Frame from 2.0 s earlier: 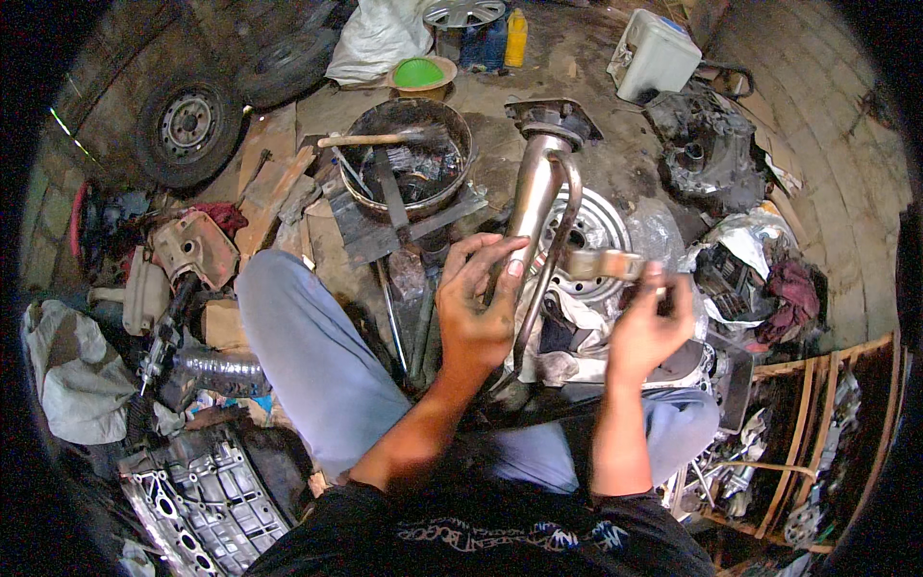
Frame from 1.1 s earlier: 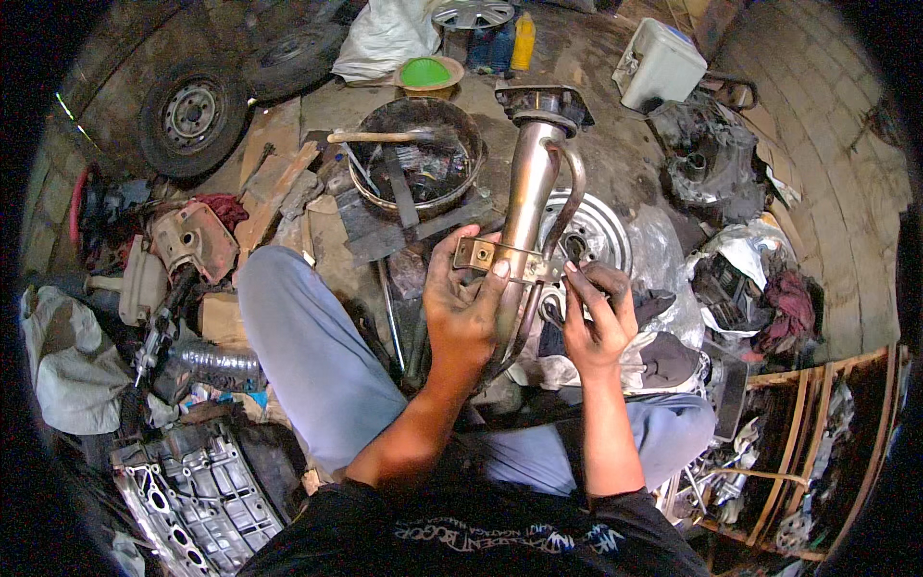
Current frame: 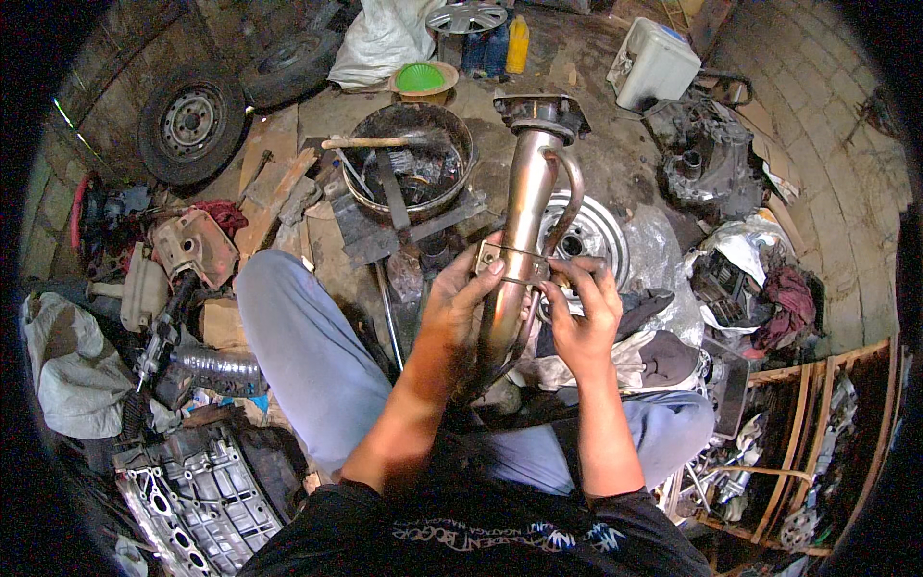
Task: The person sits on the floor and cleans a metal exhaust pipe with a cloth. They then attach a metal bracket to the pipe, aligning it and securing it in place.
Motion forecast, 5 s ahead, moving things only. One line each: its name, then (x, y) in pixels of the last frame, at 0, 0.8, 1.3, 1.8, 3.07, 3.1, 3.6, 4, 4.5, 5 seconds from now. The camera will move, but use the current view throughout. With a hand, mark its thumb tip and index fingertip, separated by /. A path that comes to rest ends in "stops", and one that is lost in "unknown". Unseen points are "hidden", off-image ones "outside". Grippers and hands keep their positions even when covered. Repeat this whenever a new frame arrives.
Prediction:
metal pipe with flange and side tube: (521, 231) (583, 245) (564, 235) (474, 231) (504, 240) (506, 240) (501, 241) (480, 235) (492, 225) (552, 239)
brass-coloured clamp bracket with bent tab: (512, 264) (585, 306) (560, 295) (466, 260) (514, 283) (514, 282) (520, 279) (577, 265) (560, 259) (583, 288)
left hand: (506, 269)/(508, 246) (573, 310)/(545, 242) (555, 293)/(527, 238) (466, 256)/(471, 224) (483, 280)/(507, 231) (474, 273)/(510, 233) (487, 258)/(511, 247) (489, 256)/(494, 253) (503, 241)/(501, 219) (569, 287)/(563, 263)
right hand: (547, 286)/(557, 261) (568, 296)/(580, 268) (569, 283)/(572, 261) (585, 274)/(582, 248) (554, 284)/(562, 300) (553, 284)/(561, 301) (562, 271)/(556, 268) (616, 260)/(609, 254) (599, 261)/(590, 257) (612, 296)/(607, 292)

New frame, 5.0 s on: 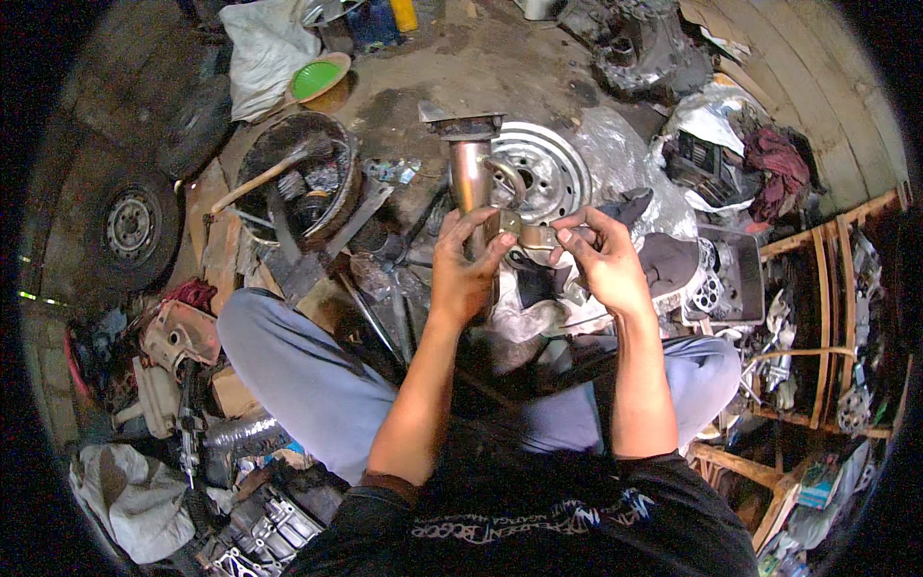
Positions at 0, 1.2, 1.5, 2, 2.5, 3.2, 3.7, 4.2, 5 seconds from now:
metal pipe with flange and side tube: (473, 195) (491, 222) (472, 224) (450, 230) (455, 232) (455, 233) (448, 231) (447, 226) (439, 226)
brass-coloured clamp bracket with bent tab: (528, 234) (518, 266) (499, 261) (481, 256) (440, 260) (439, 253) (433, 246) (431, 243) (422, 238)
left hand: (511, 239)/(497, 214) (521, 281)/(517, 257) (487, 268)/(486, 263) (464, 261)/(468, 258) (439, 252)/(440, 261) (473, 282)/(456, 241) (469, 273)/(458, 254) (470, 271)/(457, 254) (463, 264)/(450, 254)
right hand: (564, 232)/(558, 227) (534, 247)/(529, 250) (515, 252)/(524, 260) (494, 221)/(489, 213) (488, 209)/(482, 214) (485, 207)/(497, 208) (477, 200)/(490, 199) (473, 200)/(485, 196) (567, 276)/(566, 270)

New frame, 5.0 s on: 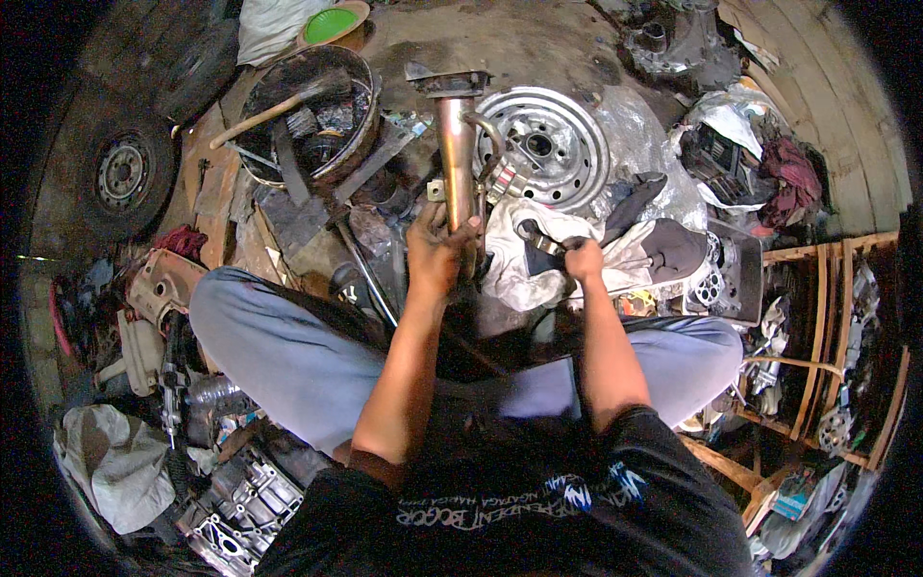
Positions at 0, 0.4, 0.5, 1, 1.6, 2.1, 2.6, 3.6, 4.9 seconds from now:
brass-coloured clamp bracket with bent tab: (438, 190) (432, 190) (431, 191) (438, 193) (445, 193) (446, 198) (439, 199) (428, 203) (453, 202)
brass-coloured curved clamp bracket: (547, 242) (541, 243) (537, 243) (582, 197) (501, 215) (476, 195) (474, 201) (454, 206) (480, 201)
left hand: (480, 223)/(466, 211) (473, 222)/(456, 201) (473, 223)/(456, 202) (482, 224)/(464, 206) (483, 229)/(468, 205) (485, 233)/(470, 208) (479, 236)/(466, 210) (469, 238)/(462, 215) (486, 238)/(477, 209)
right hand: (574, 250)/(573, 243) (548, 275)/(556, 258) (547, 270)/(556, 259) (601, 211)/(593, 211) (517, 209)/(519, 196) (511, 200)/(505, 199) (498, 197)/(494, 195) (483, 205)/(476, 204) (479, 212)/(501, 199)

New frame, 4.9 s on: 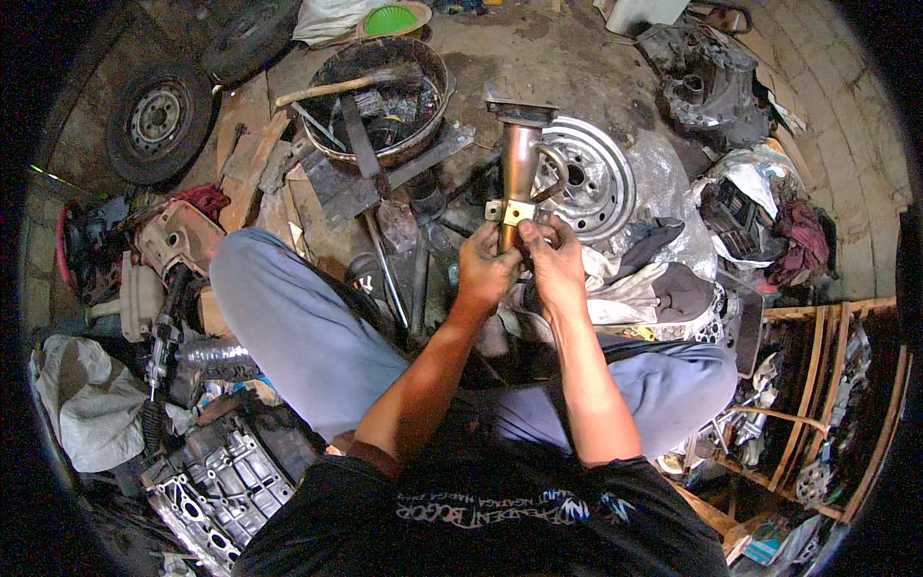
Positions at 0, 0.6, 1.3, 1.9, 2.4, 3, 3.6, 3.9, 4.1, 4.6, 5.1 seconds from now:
metal pipe with flange and side tube: (516, 190) (532, 201) (525, 202) (531, 202) (530, 202) (530, 202) (542, 195) (538, 199) (534, 199) (519, 196) (530, 200)
brass-coloured clamp bracket with bent tab: (493, 211) (509, 217) (504, 215) (508, 215) (507, 215) (509, 216) (517, 221) (514, 216) (509, 216) (494, 215) (505, 219)
brass-coloured curved clamp bracket: (521, 213) (543, 242) (554, 234) (572, 229) (569, 228) (568, 231) (537, 224) (535, 224) (532, 224) (521, 222) (530, 226)
left hand: (518, 250)/(514, 221) (531, 253)/(530, 232) (533, 251)/(524, 228) (538, 251)/(529, 233) (540, 251)/(531, 235) (538, 251)/(529, 238) (534, 257)/(531, 236) (539, 255)/(529, 236) (514, 232)/(519, 235) (507, 217)/(522, 233) (517, 223)/(526, 238)
right hand: (519, 223)/(538, 216) (514, 230)/(555, 210) (557, 245)/(564, 223) (569, 229)/(588, 192) (581, 224)/(588, 212) (573, 220)/(576, 216) (538, 245)/(534, 218) (540, 242)/(545, 207) (538, 241)/(559, 203) (552, 226)/(565, 210) (558, 222)/(555, 212)

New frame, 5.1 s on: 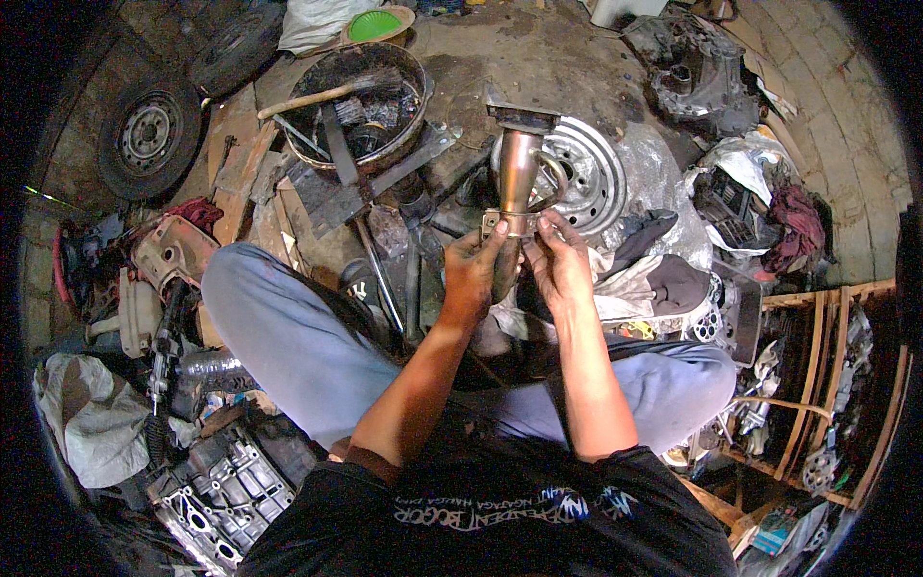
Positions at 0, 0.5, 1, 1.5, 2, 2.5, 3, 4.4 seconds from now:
metal pipe with flange and side tube: (515, 199) (516, 197) (512, 196) (505, 194) (508, 194) (486, 193) stops
brass-coloured clamp bracket with bent tab: (490, 219) (492, 220) (487, 219) (480, 215) (483, 216) (464, 200) (453, 208) (462, 221)
brass-coloured curved clamp bracket: (516, 225) (517, 227) (511, 226) (505, 221) (507, 220) (488, 216) (483, 218) (493, 229)
left hand: (502, 223)/(513, 238) (509, 231)/(515, 236) (514, 236)/(514, 238) (503, 234)/(507, 238) (496, 231)/(497, 237) (467, 207)/(490, 232) (455, 198)/(486, 229) (482, 213)/(497, 235)
right hand: (545, 220)/(541, 210) (549, 219)/(539, 211) (541, 222)/(537, 223) (534, 227)/(531, 221) (530, 231)/(534, 215) (514, 234)/(531, 213) (518, 224)/(522, 212) (523, 228)/(516, 219)

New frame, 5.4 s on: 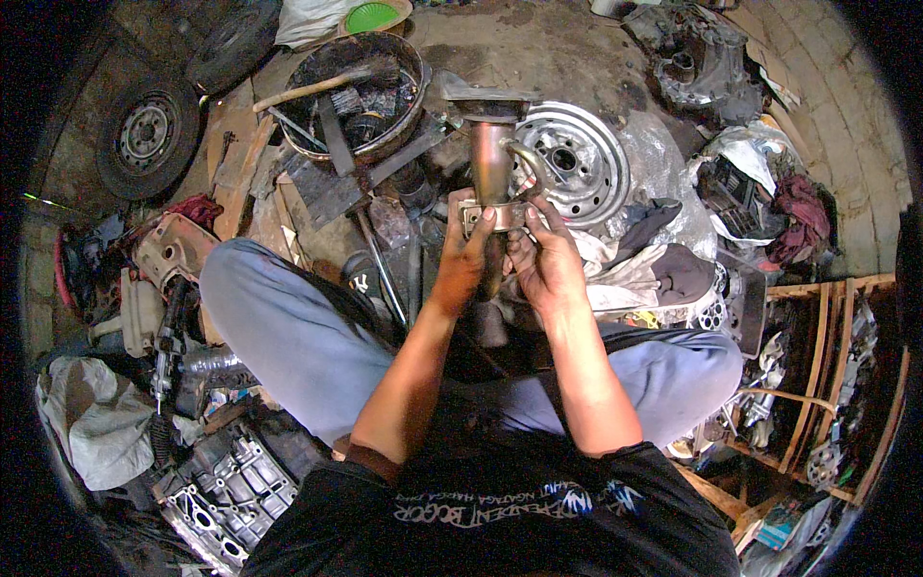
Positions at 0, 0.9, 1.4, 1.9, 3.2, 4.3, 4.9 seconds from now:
metal pipe with flange and side tube: (492, 192) (492, 193) (476, 197) (478, 202) (494, 204) (492, 196) (536, 200)
brass-coloured clamp bracket with bent tab: (467, 211) (465, 212) (450, 219) (453, 223) (466, 225) (467, 218) hidden
brass-coloured curved clamp bracket: (499, 218) (498, 222) (484, 226) (485, 231) (496, 233) (493, 222) (529, 236)
left hand: (494, 213)/(487, 205) (478, 201)/(493, 211) (466, 207)/(492, 215) (465, 214)/(485, 218) (485, 224)/(478, 212) (476, 220)/(475, 229) (533, 241)/(512, 234)
right hand: (534, 211)/(528, 199) (535, 209)/(529, 203) (522, 213)/(516, 211) (519, 220)/(514, 217) (531, 223)/(528, 220) (492, 246)/(527, 220) (528, 243)/(555, 215)

